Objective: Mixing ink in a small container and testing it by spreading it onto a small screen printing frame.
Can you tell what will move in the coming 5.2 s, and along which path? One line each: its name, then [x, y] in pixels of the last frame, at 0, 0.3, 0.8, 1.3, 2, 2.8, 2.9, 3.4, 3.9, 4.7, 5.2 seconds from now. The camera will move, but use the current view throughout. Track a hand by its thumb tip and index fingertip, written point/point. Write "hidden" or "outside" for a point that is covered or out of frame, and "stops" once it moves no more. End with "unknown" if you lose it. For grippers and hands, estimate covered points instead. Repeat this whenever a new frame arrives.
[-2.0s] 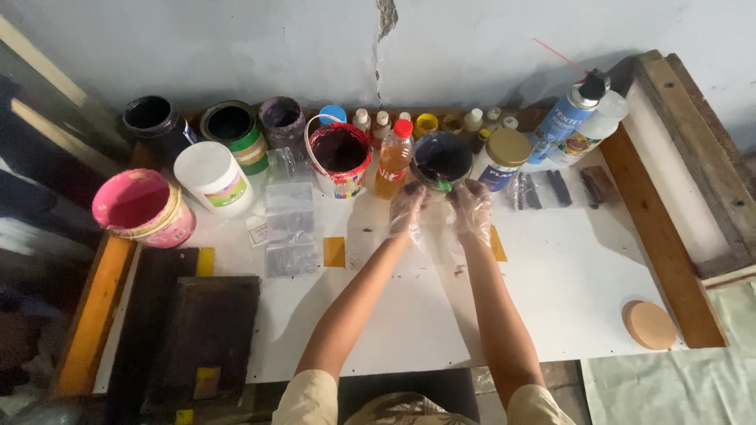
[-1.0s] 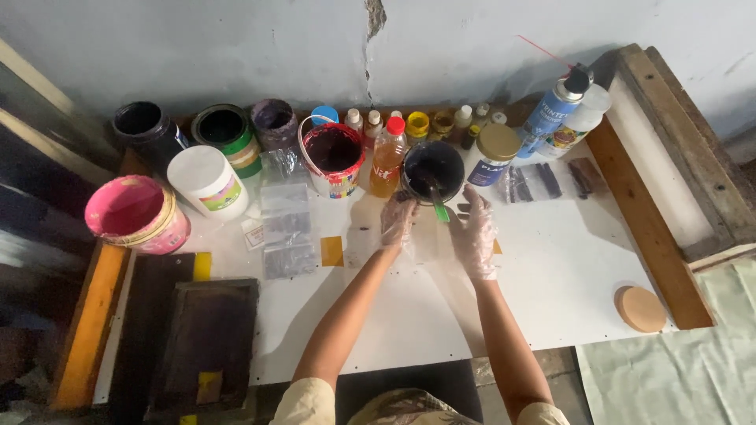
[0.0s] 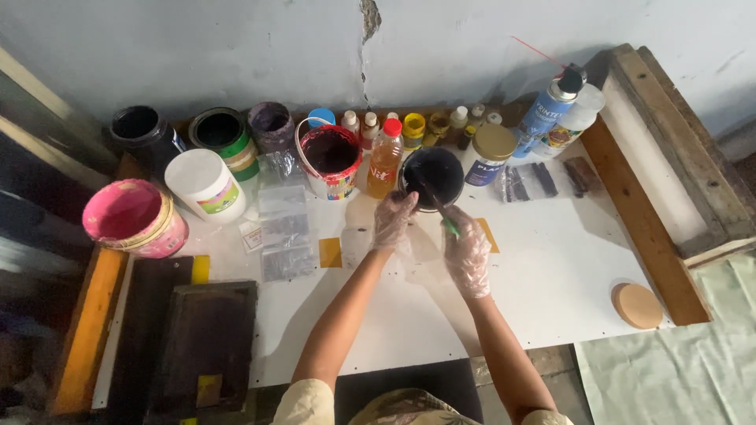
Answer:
small white tub of dark ink: [431, 181] [433, 183] [433, 184] [437, 187] [440, 192] [436, 191] [436, 191] [439, 192] [435, 190] [431, 186] [442, 192]
green-handled spatula: [438, 207] [460, 201] [463, 195] [462, 195] [466, 197] [458, 205] [460, 204] [462, 209] [450, 219] [439, 204] [431, 210]
left hand: [422, 188]/[413, 194] [425, 192]/[415, 194] [425, 195]/[414, 198] [426, 201]/[415, 199] [426, 205]/[414, 202] [424, 200]/[412, 198] [424, 200]/[412, 199] [425, 203]/[414, 199] [423, 201]/[414, 197] [422, 198]/[412, 196] [429, 204]/[417, 198]
right hand: [440, 220]/[446, 211] [464, 204]/[467, 196] [485, 191]/[473, 191] [459, 197]/[463, 193] [473, 189]/[474, 193] [464, 204]/[463, 201] [468, 204]/[466, 199] [459, 213]/[458, 208] [450, 227]/[447, 217] [452, 224]/[449, 214] [457, 207]/[449, 200]

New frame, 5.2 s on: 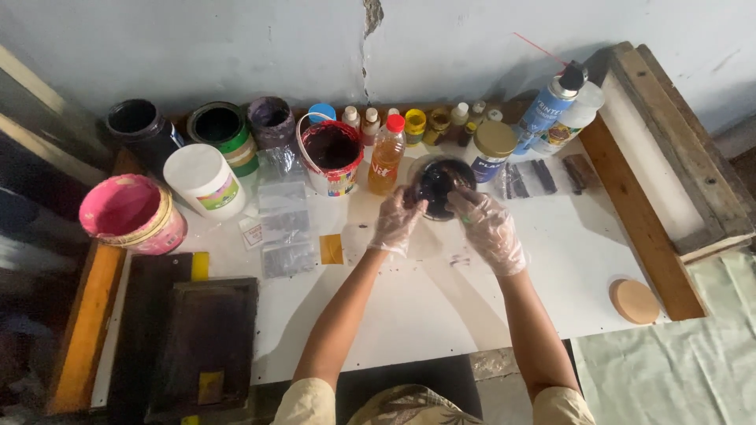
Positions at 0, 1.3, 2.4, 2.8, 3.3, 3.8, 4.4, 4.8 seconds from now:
green-handled spatula: [457, 199] [475, 195] [472, 208] [463, 203] [471, 213] [474, 194] [467, 196] [470, 201]
right hand: [462, 202]/[455, 195] [473, 204]/[473, 200] [476, 218]/[473, 207] [472, 206]/[468, 205] [492, 217]/[479, 210] [476, 197]/[472, 192] [469, 200]/[467, 191] [478, 198]/[478, 192]

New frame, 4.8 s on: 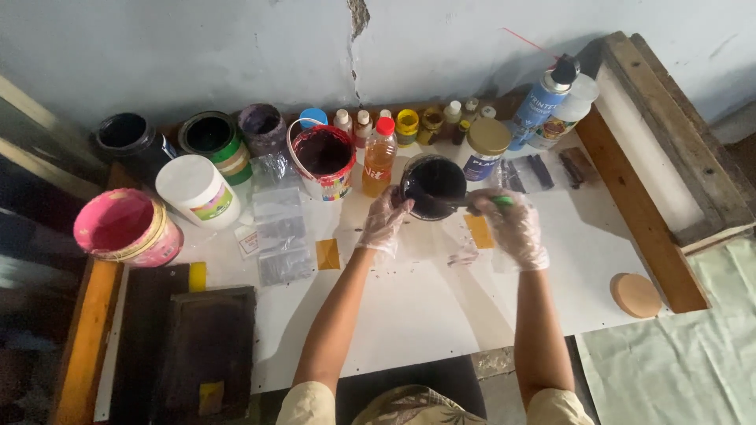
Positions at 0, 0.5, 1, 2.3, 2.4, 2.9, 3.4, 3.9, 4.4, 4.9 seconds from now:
green-handled spatula: [462, 202] [473, 196] [466, 198] [482, 193] [485, 196] [468, 202] [454, 210] [458, 205] stops
right hand: [470, 198]/[470, 192] [504, 192]/[490, 191] [478, 190]/[471, 188] [490, 185]/[483, 188] [500, 182]/[488, 188] [481, 199]/[477, 194] [460, 220]/[456, 211] [466, 216]/[463, 208] stops

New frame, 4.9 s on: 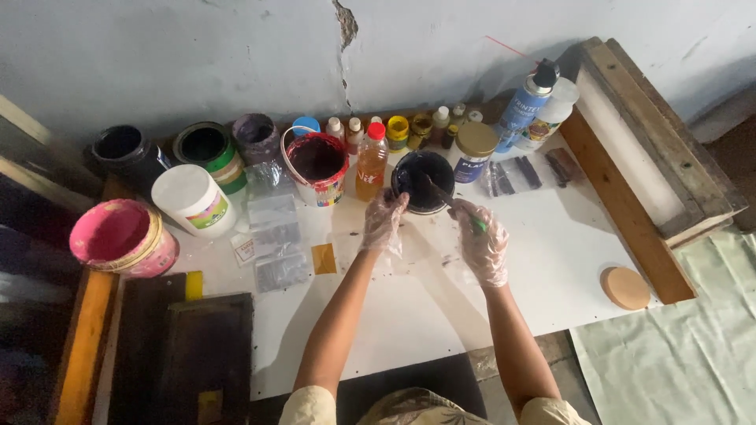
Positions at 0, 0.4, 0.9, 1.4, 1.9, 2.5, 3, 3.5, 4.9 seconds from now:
green-handled spatula: [450, 202] [456, 201] [459, 204] [461, 205] [463, 195] [462, 195] [462, 192] [450, 174] [447, 172]
left hand: [416, 191]/[404, 193] [414, 194]/[405, 195] [416, 196]/[407, 197] [417, 193]/[407, 195] [404, 181]/[399, 189] [393, 173]/[387, 194] [323, 170]/[334, 179] [306, 168]/[321, 176] [318, 258]/[323, 281]
right hand: [461, 211]/[457, 205] [467, 211]/[464, 205] [470, 209]/[466, 205] [474, 209]/[468, 206] [484, 198]/[474, 197] [480, 197]/[470, 195] [474, 197]/[467, 194] [452, 171]/[452, 168] [427, 203]/[422, 200]

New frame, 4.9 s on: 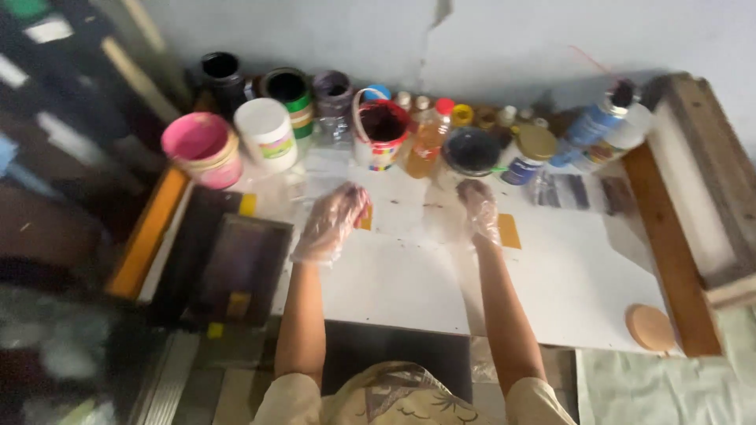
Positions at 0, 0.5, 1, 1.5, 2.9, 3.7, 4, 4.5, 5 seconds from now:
small screen printing frame: [241, 270] [241, 270] [246, 266] [254, 260] [341, 233] [452, 225] [438, 220] [472, 221] [476, 222]
left hand: [363, 192]/[361, 215] [225, 252]/[205, 249] [209, 276]/[195, 273] [217, 267]/[209, 267] [311, 228]/[298, 239] [422, 219]/[415, 220] [419, 212]/[407, 216] [450, 218]/[441, 223] [453, 221]/[444, 223]
right hand: [469, 186]/[465, 182] [344, 235]/[346, 234] [258, 296]/[256, 290] [240, 303]/[228, 308] [372, 239]/[376, 232] [554, 217]/[541, 216] [589, 226]/[567, 222] [584, 229]/[569, 224] [575, 228]/[568, 222]

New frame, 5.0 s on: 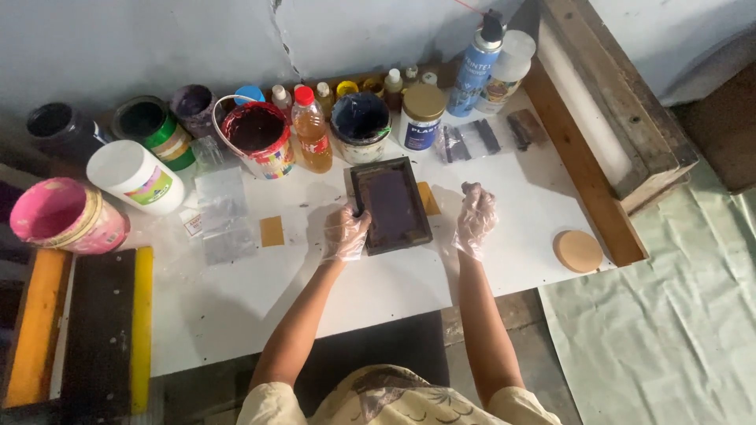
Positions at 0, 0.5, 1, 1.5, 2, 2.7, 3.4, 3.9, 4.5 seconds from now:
green-handled spatula: [383, 132] [383, 132] [383, 132] [373, 128] [379, 124] [417, 153] [409, 208] [417, 166] [376, 132]
small screen printing frame: [391, 205] [391, 205] [383, 201] [372, 203] stops
left hand: [365, 213]/[358, 217] [367, 215]/[356, 219] [374, 246]/[360, 215] [373, 256]/[366, 236] [365, 248]/[362, 237] [368, 249]/[365, 240] stops
right hand: [467, 193]/[463, 187] [467, 203]/[461, 186] [432, 169]/[435, 165] [352, 122]/[366, 120] [384, 113]/[387, 119] [434, 140]/[431, 149] [396, 195]/[398, 198] [427, 168]/[420, 163] [343, 143]/[369, 108]

